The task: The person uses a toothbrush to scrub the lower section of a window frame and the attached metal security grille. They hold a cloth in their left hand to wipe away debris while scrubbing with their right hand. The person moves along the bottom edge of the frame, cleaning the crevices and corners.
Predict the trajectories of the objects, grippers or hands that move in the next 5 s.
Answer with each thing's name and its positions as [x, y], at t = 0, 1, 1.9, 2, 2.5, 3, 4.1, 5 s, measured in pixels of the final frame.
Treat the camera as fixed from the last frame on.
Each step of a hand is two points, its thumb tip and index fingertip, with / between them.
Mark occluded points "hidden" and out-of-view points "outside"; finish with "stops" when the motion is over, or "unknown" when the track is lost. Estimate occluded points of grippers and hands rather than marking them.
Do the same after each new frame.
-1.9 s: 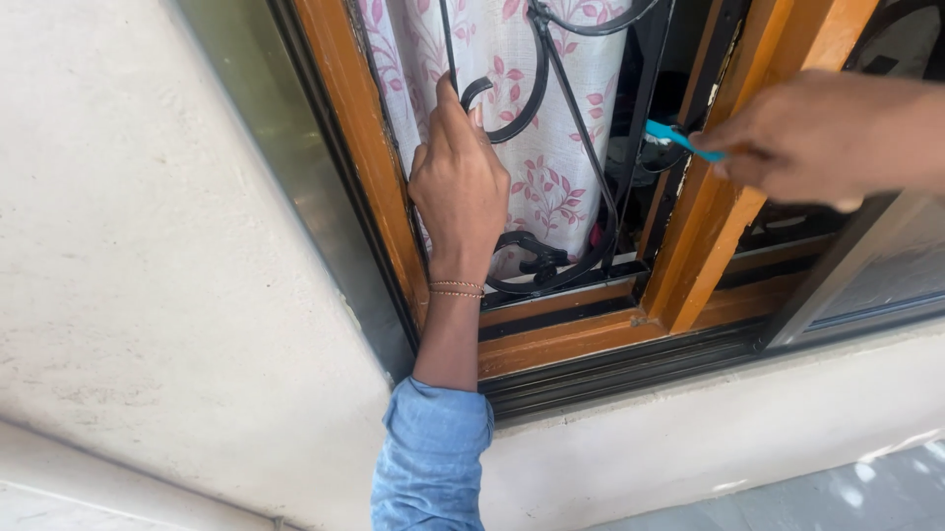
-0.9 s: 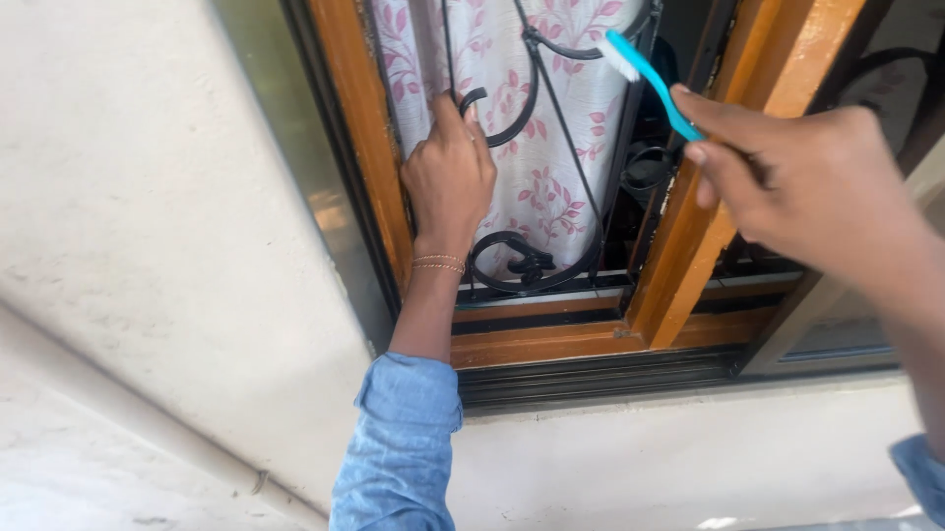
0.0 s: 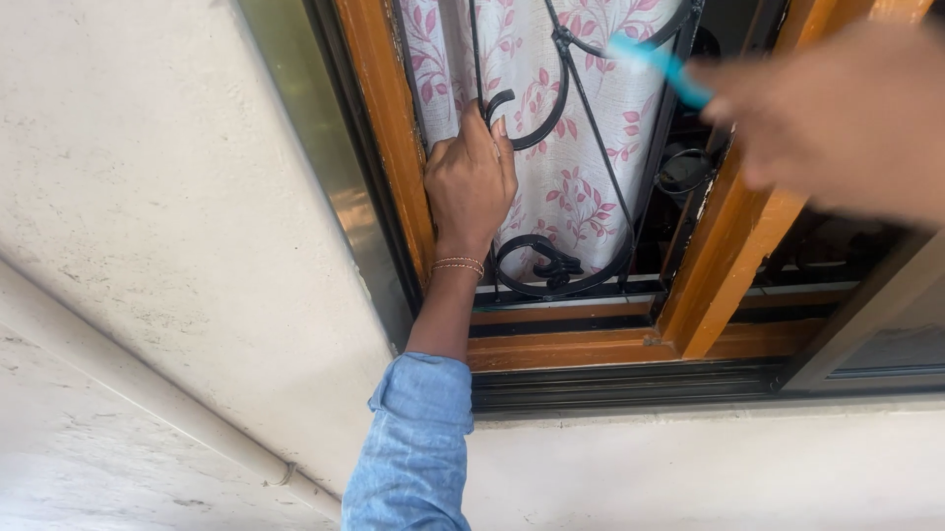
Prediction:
turquoise toothbrush: [679, 80] [752, 1] [777, 28] [770, 30] [731, 39] [735, 70] [634, 85] [540, 172]
left hand: [498, 127]/[477, 105] [515, 143]/[496, 144] [516, 142]/[508, 133] [517, 140]/[508, 134] [519, 142]/[512, 133] [516, 142]/[509, 133] [510, 139]/[503, 138] [490, 155]/[464, 101]
right hand: [748, 132]/[738, 86] [771, 39]/[785, 28] [782, 73]/[795, 38] [759, 74]/[777, 48] [736, 68]/[749, 45] [741, 140]/[748, 70] [665, 113]/[657, 87] [564, 207]/[545, 175]

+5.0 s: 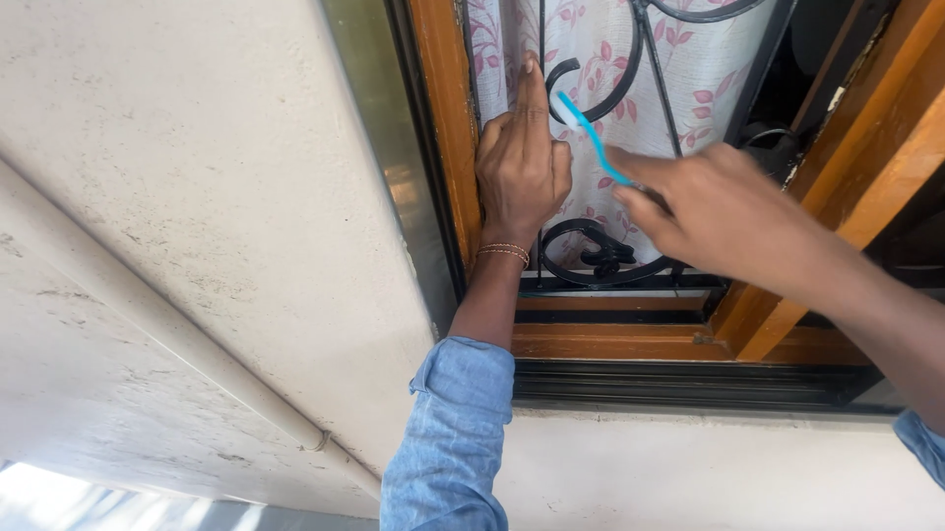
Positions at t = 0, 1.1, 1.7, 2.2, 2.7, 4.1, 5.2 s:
turquoise toothbrush: [601, 152] [561, 89] [565, 93] [554, 139] [585, 175] [690, 83] [789, 77]
left hand: [545, 131]/[524, 69] [540, 129]/[516, 60] [535, 128]/[548, 66] [531, 121]/[546, 60] [525, 116]/[538, 56] [536, 142]/[542, 109] [542, 150]/[543, 114]
right hand: [624, 193]/[605, 156] [582, 157]/[576, 107] [543, 173]/[572, 109] [545, 226]/[568, 151] [616, 234]/[609, 181] [720, 83]/[679, 56] [834, 85]/[737, 56]

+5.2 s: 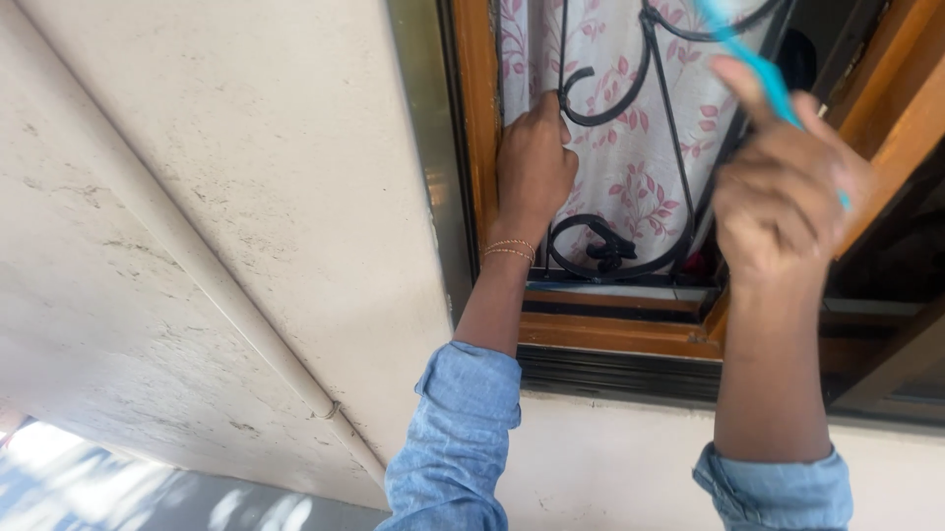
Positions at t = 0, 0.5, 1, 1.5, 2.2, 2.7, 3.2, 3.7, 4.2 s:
turquoise toothbrush: [768, 80] [684, 94] [668, 141] hidden hidden hidden hidden hidden hidden
left hand: [554, 147]/[557, 114] [555, 152]/[554, 105] [558, 166]/[548, 82] [557, 171]/[544, 72] [552, 175]/[546, 80] [557, 166]/[551, 78] [557, 173]/[548, 78] [546, 156]/[535, 64] [546, 158]/[539, 71]
right hand: [805, 88]/[725, 61] [675, 136]/[688, 97] [670, 169]/[677, 132] outside [661, 8]/[663, 2] unknown

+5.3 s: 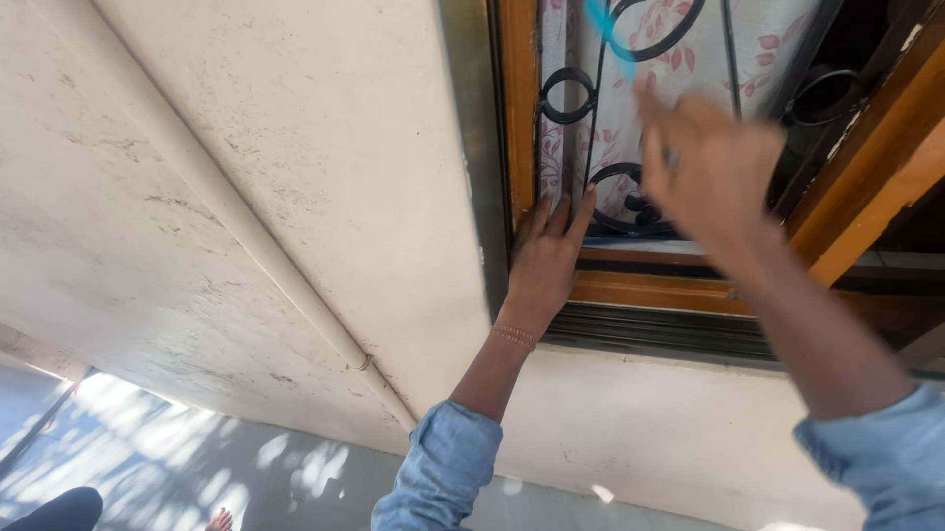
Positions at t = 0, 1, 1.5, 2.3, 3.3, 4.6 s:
turquoise toothbrush: [628, 62] [596, 137] [550, 156] [571, 123] [572, 156] [602, 213]
left hand: [566, 259]/[590, 195] [577, 299]/[575, 293] [581, 319]/[579, 310] [577, 309]/[575, 308] stops
right hand: [651, 128]/[637, 103] [597, 188]/[600, 155] [553, 190]/[557, 159] [588, 160]/[585, 137] [591, 212]/[582, 173] [601, 267]/[605, 225]

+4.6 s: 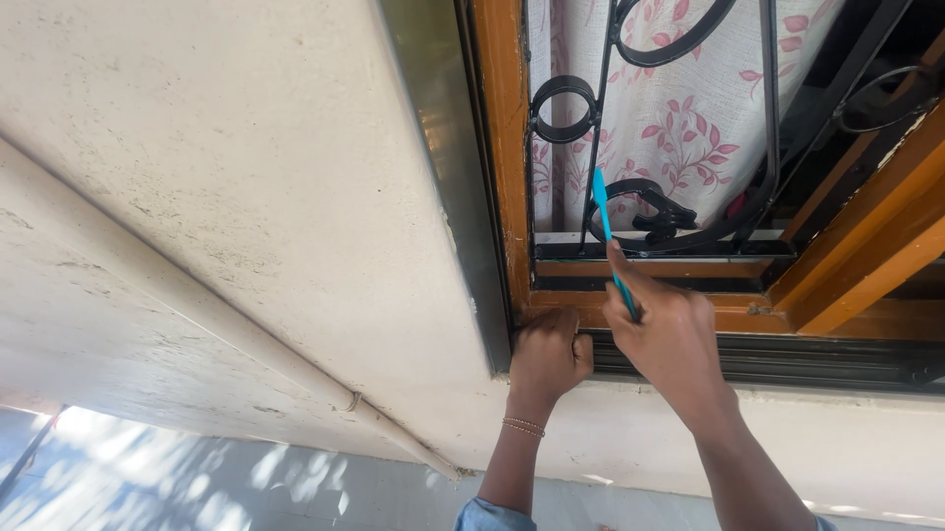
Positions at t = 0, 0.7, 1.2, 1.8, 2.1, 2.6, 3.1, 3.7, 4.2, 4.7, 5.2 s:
turquoise toothbrush: [608, 236] [631, 298] [604, 288] [632, 288] [657, 293] [665, 309] [754, 304] [702, 285] [688, 284] [681, 276] [696, 273]
right hand: [610, 301]/[612, 252] [640, 351]/[646, 311] [618, 334]/[613, 300] [660, 341]/[644, 293] [706, 348]/[683, 304] [680, 356]/[672, 321] [766, 354]/[764, 319] [715, 345]/[711, 297] [716, 340]/[705, 295] [712, 315]/[691, 276] [727, 315]/[711, 271]

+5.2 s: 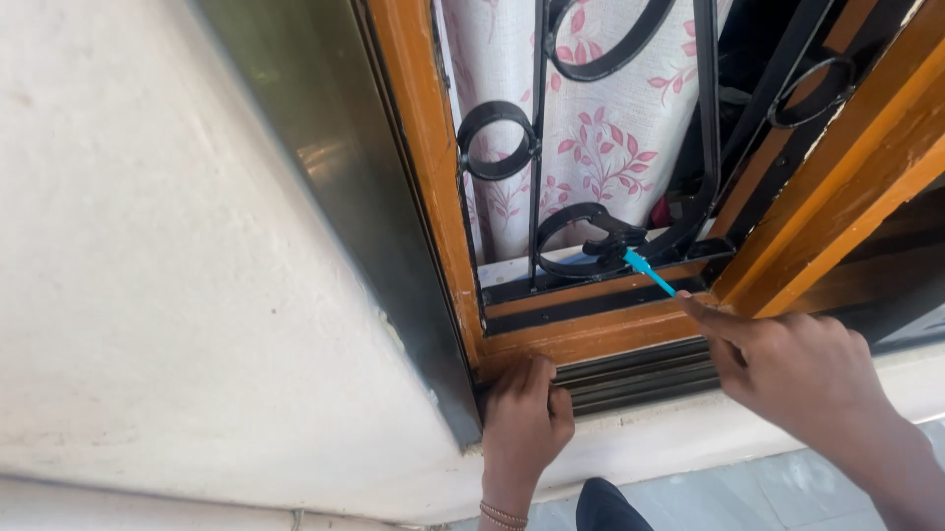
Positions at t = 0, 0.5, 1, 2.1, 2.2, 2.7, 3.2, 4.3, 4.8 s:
turquoise toothbrush: [670, 291] [706, 344] [754, 375] [742, 231] [738, 232] [732, 232] [724, 217] [745, 252] [770, 324]
small grey cloth: hidden [541, 389] [630, 375] [617, 334] [617, 333] [615, 341] [615, 342] [614, 347] [590, 378]
left hand: [548, 389]/[547, 377] [552, 371]/[554, 369] [626, 301]/[628, 299] [609, 269]/[600, 266] [608, 271]/[599, 265] [610, 276]/[600, 265] [612, 277]/[600, 268] [613, 280]/[603, 271] [594, 312]/[588, 304]
right hand: [713, 333]/[684, 286] [741, 379]/[724, 337] [737, 403]/[715, 399] [653, 253]/[658, 243] [653, 255]/[659, 244] [652, 260]/[660, 250] [656, 263]/[664, 252] [654, 268]/[669, 259] [734, 361]/[722, 342]

